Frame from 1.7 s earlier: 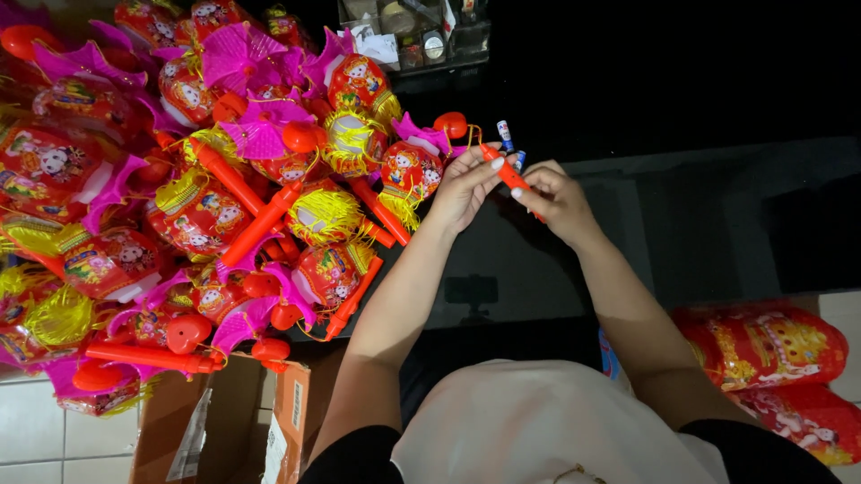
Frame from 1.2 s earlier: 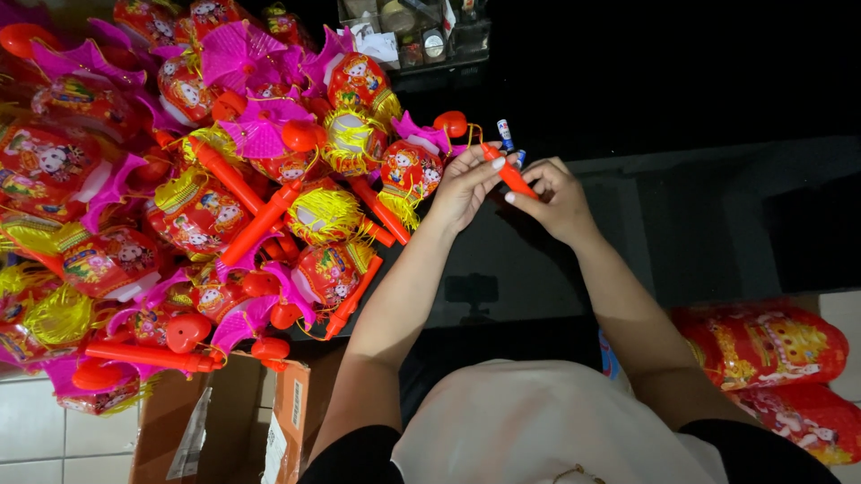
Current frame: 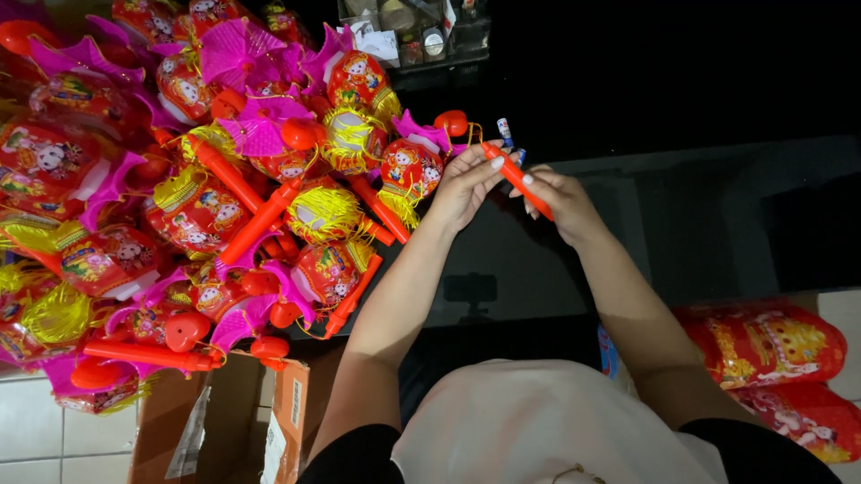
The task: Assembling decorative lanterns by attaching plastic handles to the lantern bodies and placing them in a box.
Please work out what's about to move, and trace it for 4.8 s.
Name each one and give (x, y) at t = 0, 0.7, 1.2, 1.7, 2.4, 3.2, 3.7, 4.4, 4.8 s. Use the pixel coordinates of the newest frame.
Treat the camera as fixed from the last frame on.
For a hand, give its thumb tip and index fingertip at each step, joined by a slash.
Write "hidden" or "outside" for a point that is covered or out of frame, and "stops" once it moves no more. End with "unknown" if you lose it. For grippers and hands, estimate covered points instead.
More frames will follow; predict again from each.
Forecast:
red lantern with pink top and handle: (413, 167) (450, 159) (496, 225) (513, 193) (542, 250) (540, 256) (493, 216) (456, 275) (383, 389)
left hand: (502, 162)/(502, 144) (520, 180)/(524, 149) (478, 191)/(514, 199) (489, 178)/(517, 180) (523, 265)/(540, 257) (555, 256)/(537, 240) (499, 247)/(457, 196) (467, 306)/(409, 263) (416, 377)/(352, 347)
right hand: (524, 177)/(526, 207) (538, 191)/(536, 171) (597, 164)/(588, 138) (550, 199)/(550, 193) (580, 251)/(580, 233) (543, 273)/(560, 221) (519, 221)/(564, 159) (488, 276)/(517, 198) (426, 351)/(405, 301)

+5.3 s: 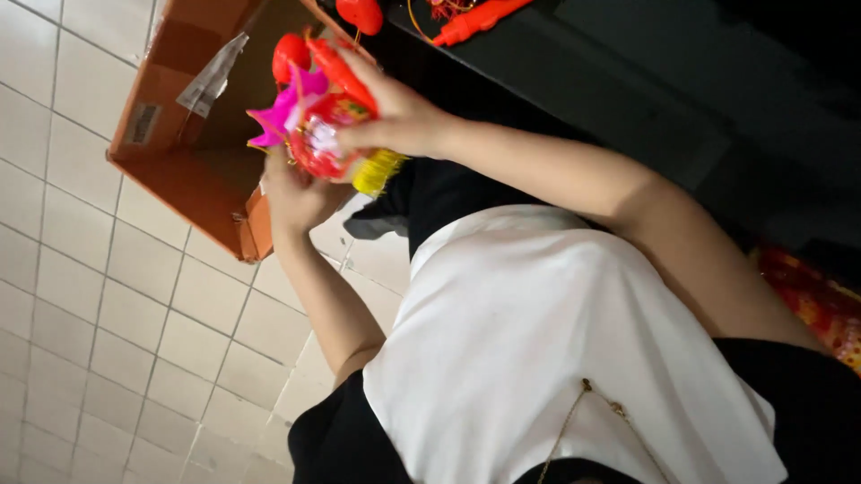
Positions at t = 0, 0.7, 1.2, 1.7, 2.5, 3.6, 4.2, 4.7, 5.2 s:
red lantern with pink top and handle: (327, 132) (329, 110) stops
orange cardboard box: (215, 128) (255, 115) (259, 97) (296, 38) stops
left hand: (350, 156)/(323, 122) (361, 159)/(347, 141) (381, 131)/(358, 111) outside outside outside outside outside outside
right hand: (334, 144)/(322, 45) (330, 89)/(321, 63) outside outside outside outside outside outside outside

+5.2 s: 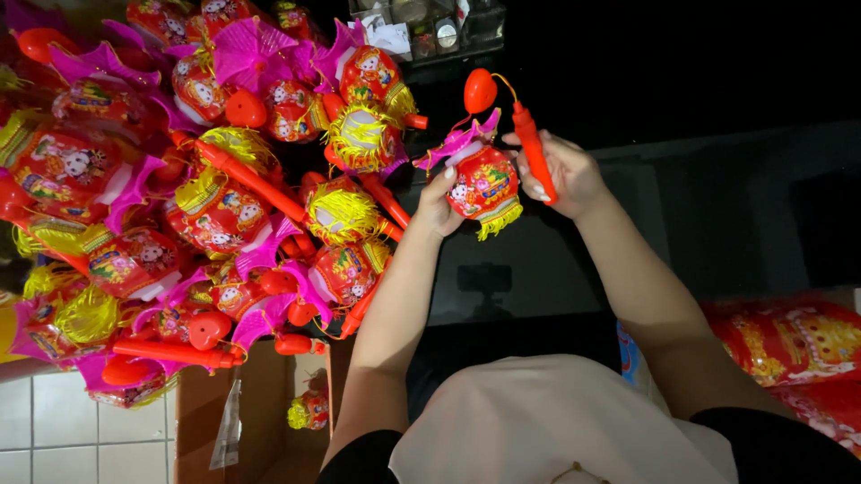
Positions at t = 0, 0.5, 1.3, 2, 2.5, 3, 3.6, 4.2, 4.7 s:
left hand: (453, 168)/(480, 153) (456, 166)/(484, 151) (458, 166)/(484, 158) (457, 163)/(484, 155) (461, 165)/(487, 150) (460, 166)/(486, 150) (461, 164)/(485, 153) (461, 163)/(486, 155) (477, 154)/(493, 149)
right hand: (542, 131)/(516, 146) (536, 138)/(513, 148) (536, 142)/(511, 148) (544, 133)/(505, 143) (539, 137)/(502, 139) (536, 138)/(502, 142) (536, 139)/(504, 141) (535, 141)/(506, 141) (528, 152)/(517, 151)

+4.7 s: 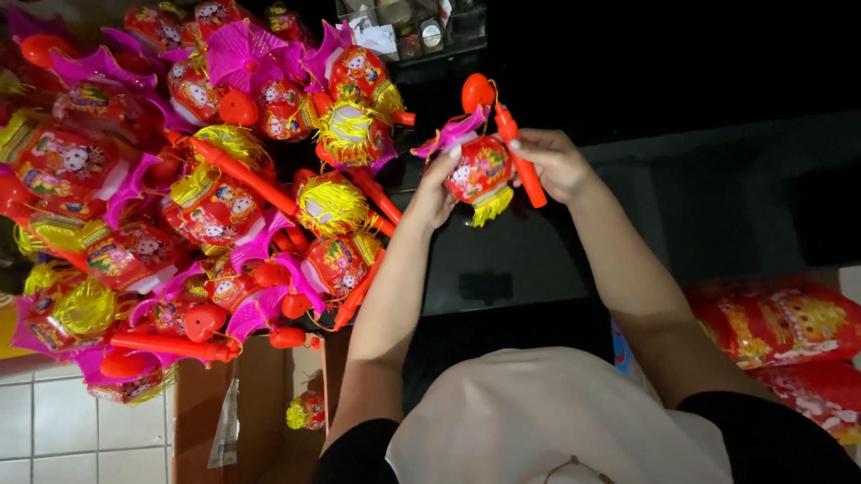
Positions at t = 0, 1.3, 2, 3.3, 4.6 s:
red lantern with pink top and handle: (478, 168) (505, 291) (476, 179) (488, 219) (475, 166)
left hand: (461, 145)/(477, 141) (495, 300)/(507, 352) (429, 158)/(500, 173) (493, 267)/(494, 225) (483, 183)/(461, 141)
right hand: (510, 143)/(501, 142) (572, 304)/(554, 302) (568, 154)/(531, 159) (547, 236)/(532, 223) (478, 207)/(490, 136)

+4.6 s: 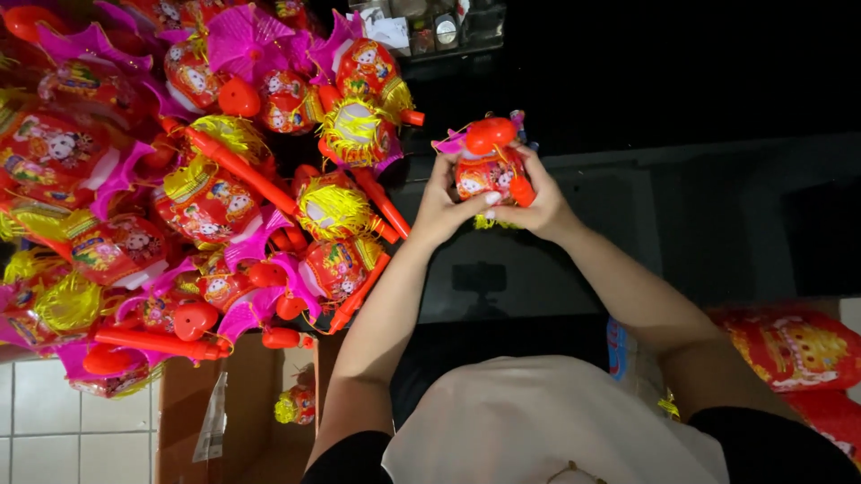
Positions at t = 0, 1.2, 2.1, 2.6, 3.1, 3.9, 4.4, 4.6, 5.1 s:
red lantern with pink top and handle: (487, 175) (486, 188) (482, 190) (483, 184) (480, 182) (478, 182) (484, 187) (501, 221) (484, 230)
left hand: (493, 194)/(473, 148) (450, 176)/(469, 165) (468, 183)/(480, 168) (463, 186)/(474, 162) (469, 183)/(477, 155) (450, 187)/(481, 174) (499, 241)/(490, 182) (500, 247)/(495, 197) (503, 275)/(494, 233)
right hand: (487, 218)/(504, 145) (551, 153)/(520, 139) (562, 139)/(518, 126) (548, 158)/(526, 143) (546, 154)/(528, 151) (543, 161)/(521, 176) (532, 188)/(534, 163) (560, 216)/(559, 195) (542, 196)/(544, 171)

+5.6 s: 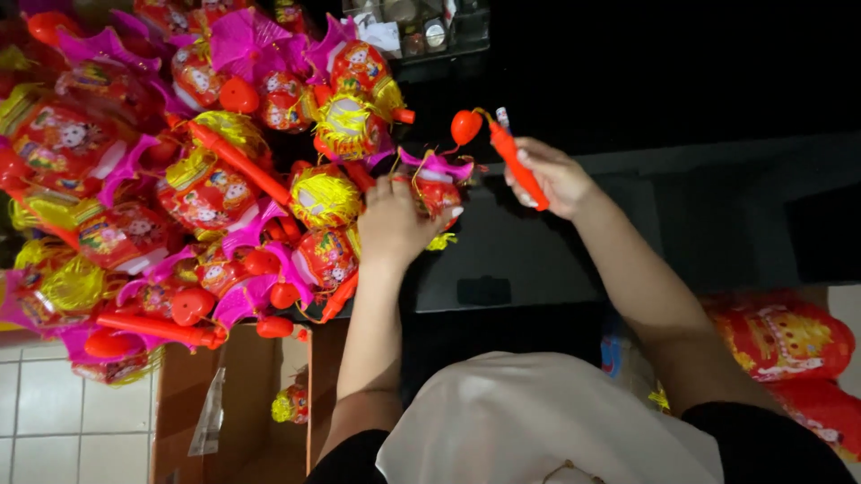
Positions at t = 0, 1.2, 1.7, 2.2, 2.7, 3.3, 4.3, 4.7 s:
red lantern with pink top and handle: (433, 192) (402, 198) (396, 194) stops
left hand: (459, 215)/(402, 180) (483, 148)/(487, 137) (465, 140)/(473, 135) (461, 135)/(474, 137) stops
right hand: (521, 153)/(505, 144) (510, 168)/(506, 181) (512, 164)/(518, 186) (505, 167)/(522, 159) (509, 169)/(528, 165) (512, 161)/(528, 157) (518, 155)/(519, 148) (521, 162)/(530, 167)

